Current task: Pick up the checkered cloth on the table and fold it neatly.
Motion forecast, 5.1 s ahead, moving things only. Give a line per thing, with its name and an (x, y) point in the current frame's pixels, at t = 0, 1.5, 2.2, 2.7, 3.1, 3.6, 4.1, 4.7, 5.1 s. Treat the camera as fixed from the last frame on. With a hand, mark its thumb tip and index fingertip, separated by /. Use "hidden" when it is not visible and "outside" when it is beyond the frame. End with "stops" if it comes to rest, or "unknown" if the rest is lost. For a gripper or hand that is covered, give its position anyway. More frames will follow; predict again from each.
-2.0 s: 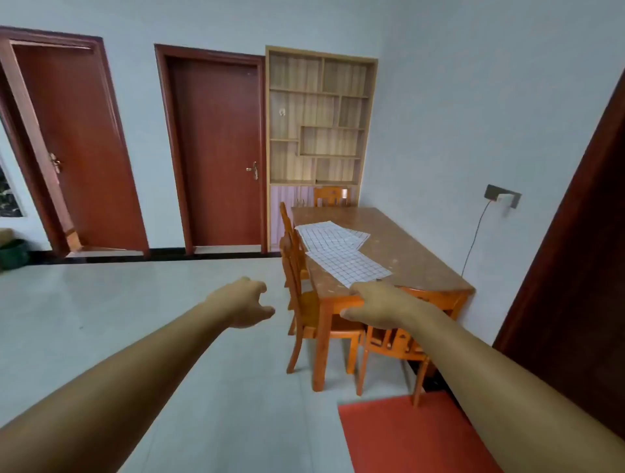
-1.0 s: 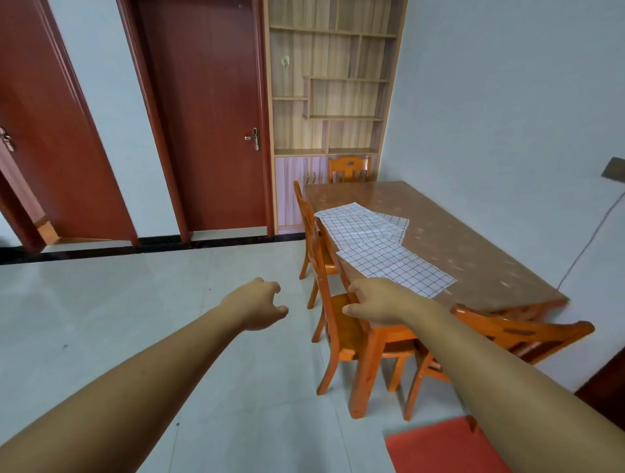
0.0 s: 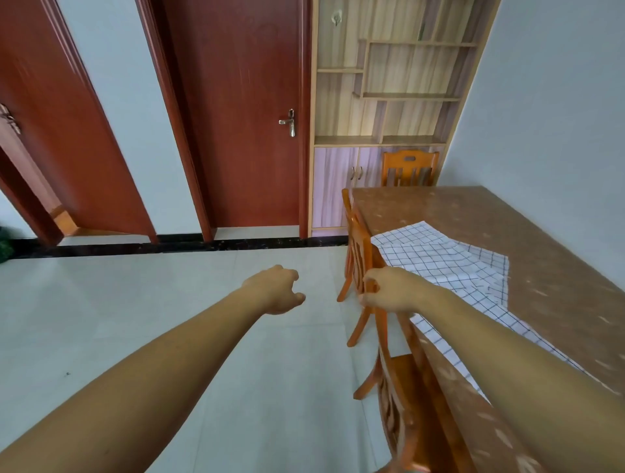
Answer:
white checkered cloth: (516, 349) (516, 349) (516, 349) (516, 349) (516, 349) (516, 349) (508, 373) (464, 326) (471, 337)
left hand: (304, 292)/(295, 273) (377, 178)/(379, 178) (405, 223)/(417, 227) (403, 244)/(415, 248) (410, 257)/(428, 253) (412, 261)/(431, 256) (425, 265)/(438, 265) (431, 257)/(433, 260) (429, 264)/(432, 267)
right hand: (357, 295)/(363, 281) (395, 185)/(399, 187) (424, 240)/(438, 251) (420, 274)/(435, 285) (429, 285)/(453, 292) (442, 295)/(459, 303) (449, 299)/(454, 305) (430, 262)/(433, 264) (424, 286)/(442, 277)

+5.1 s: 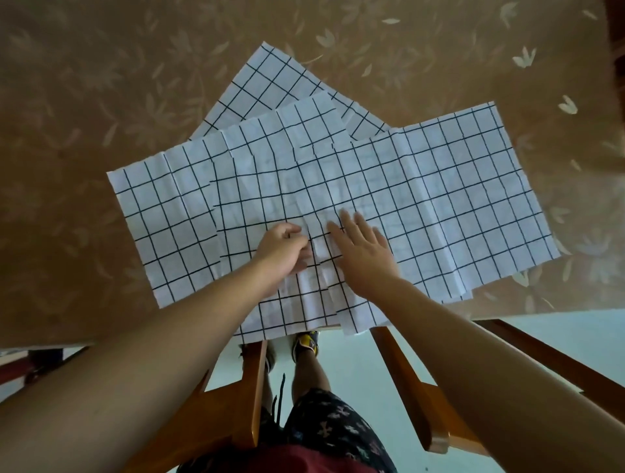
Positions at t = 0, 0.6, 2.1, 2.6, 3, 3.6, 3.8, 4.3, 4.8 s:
white checkered cloth: (425, 210) (400, 226) (172, 307) hidden hidden hidden hidden hidden hidden
left hand: (304, 237)/(303, 229) (306, 230)/(309, 231) (119, 237)/(125, 224) outside outside outside unknown
right hand: (347, 261)/(332, 218) (317, 245)/(318, 233) (369, 200)/(378, 214) (304, 108)/(334, 141) unknown

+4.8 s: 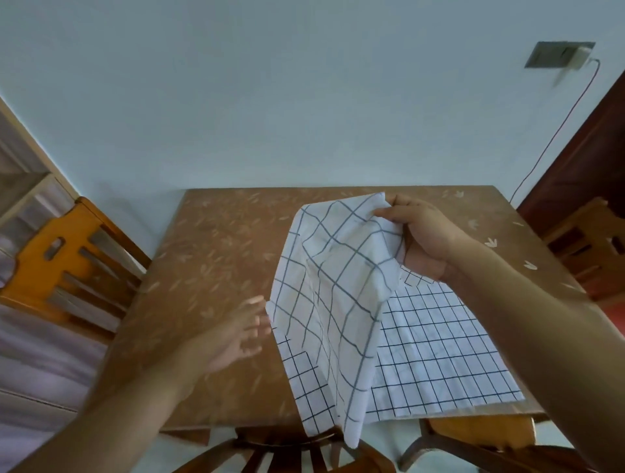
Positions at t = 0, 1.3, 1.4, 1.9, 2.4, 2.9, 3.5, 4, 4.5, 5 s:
white checkered cloth: (337, 297) (317, 255) (321, 255) (354, 248) (417, 239) (437, 218) (436, 233) (447, 243) (438, 267) (422, 277)
left hand: (277, 300)/(274, 298) (238, 237)/(239, 226) (239, 232)/(241, 221) (249, 189)/(251, 185) (312, 209)/(316, 183) (328, 166)/(333, 166) (452, 134)/(442, 151) unknown
right hand: (375, 216)/(368, 209) (402, 238)/(404, 243) (408, 229)/(407, 236) (444, 200)/(441, 178) (514, 176)/(517, 157) (536, 159)/(533, 156) (469, 226)/(448, 194) (489, 168)/(443, 195) (464, 173)/(436, 190) (464, 238)/(446, 231)

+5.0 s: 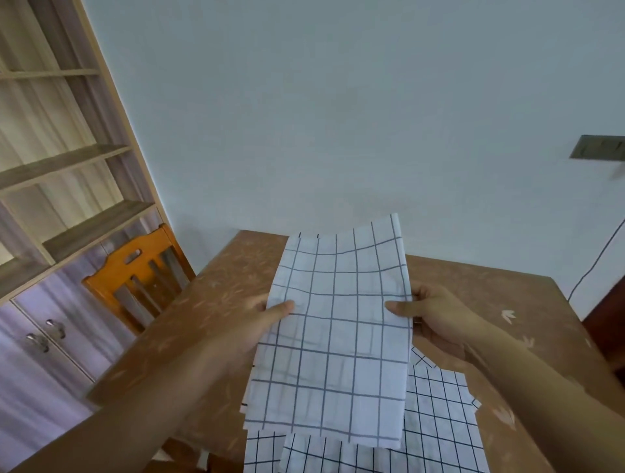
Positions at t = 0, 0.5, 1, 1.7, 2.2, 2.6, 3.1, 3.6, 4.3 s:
white checkered cloth: (337, 334) (336, 315) (326, 327) (324, 303) (316, 307) (342, 337) (297, 310) (237, 294) (168, 287)
left hand: (293, 300)/(299, 302) (281, 290)/(285, 296) (271, 278)/(274, 278) (264, 259)/(270, 264) (251, 242)/(259, 245) (331, 285)/(327, 277) (256, 274)/(263, 275) (196, 247)/(209, 237) (141, 256)/(158, 249)
right hand: (388, 307)/(379, 298) (394, 287)/(392, 295) (380, 303)/(381, 289) (387, 278)/(393, 288) (369, 261)/(368, 273) (342, 268)/(334, 274) (353, 284)/(354, 289) (270, 257)/(265, 251) (184, 280)/(180, 275)

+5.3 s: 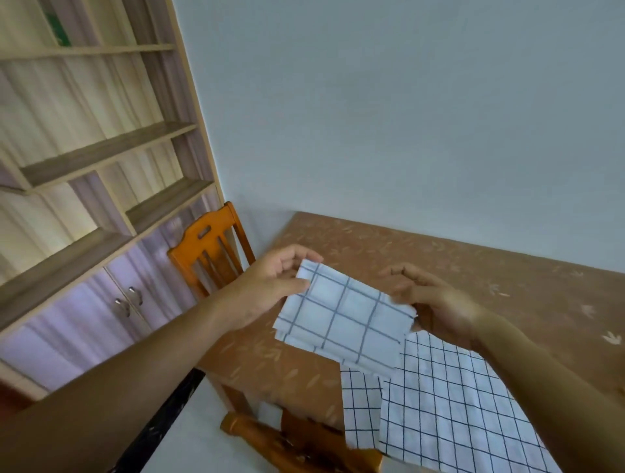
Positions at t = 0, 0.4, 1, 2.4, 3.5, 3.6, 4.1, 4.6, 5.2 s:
white checkered cloth: (345, 318) (323, 341) (238, 288) (261, 268) (225, 256) (226, 254) (241, 235) (257, 236) (271, 260)
left hand: (309, 282)/(323, 263) (307, 297)/(314, 271) (217, 260)/(225, 257) (262, 245)/(266, 241) (239, 221)/(236, 230) (241, 216)/(232, 224) (226, 199)/(233, 209) (243, 223)/(248, 220) (253, 259)/(263, 249)
right hand: (388, 297)/(379, 285) (324, 307)/(317, 307) (252, 267)/(250, 261) (280, 247)/(286, 251) (234, 231)/(243, 251) (231, 231)/(245, 252) (248, 246)/(266, 232) (267, 251)/(272, 237) (281, 267)/(286, 260)

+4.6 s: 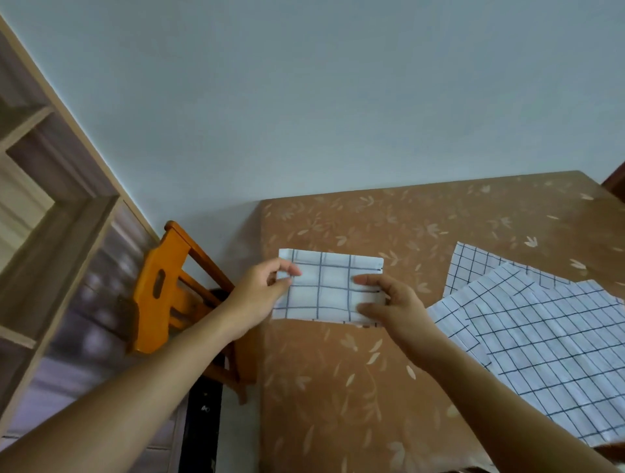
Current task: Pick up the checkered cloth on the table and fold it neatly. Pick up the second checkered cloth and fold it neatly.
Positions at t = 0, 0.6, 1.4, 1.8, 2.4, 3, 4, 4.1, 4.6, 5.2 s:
white checkered cloth: (328, 287) (297, 292) (297, 295) (299, 298) (297, 295) (295, 290) stops
left hand: (289, 273)/(299, 267) (271, 298)/(274, 278) (275, 291)/(277, 278) (292, 295)/(286, 278) (288, 298)/(280, 275) (302, 328)/(297, 311) (488, 408)/(472, 377) (497, 402)/(482, 372) (558, 388)/(529, 353) (535, 369)/(491, 350)
right hand: (361, 307)/(355, 282) (320, 295)/(316, 281) (315, 295)/(316, 277) (297, 293)/(302, 276) (298, 295)/(310, 272) (354, 340)/(364, 324) (617, 417)/(621, 395) outside outside outside

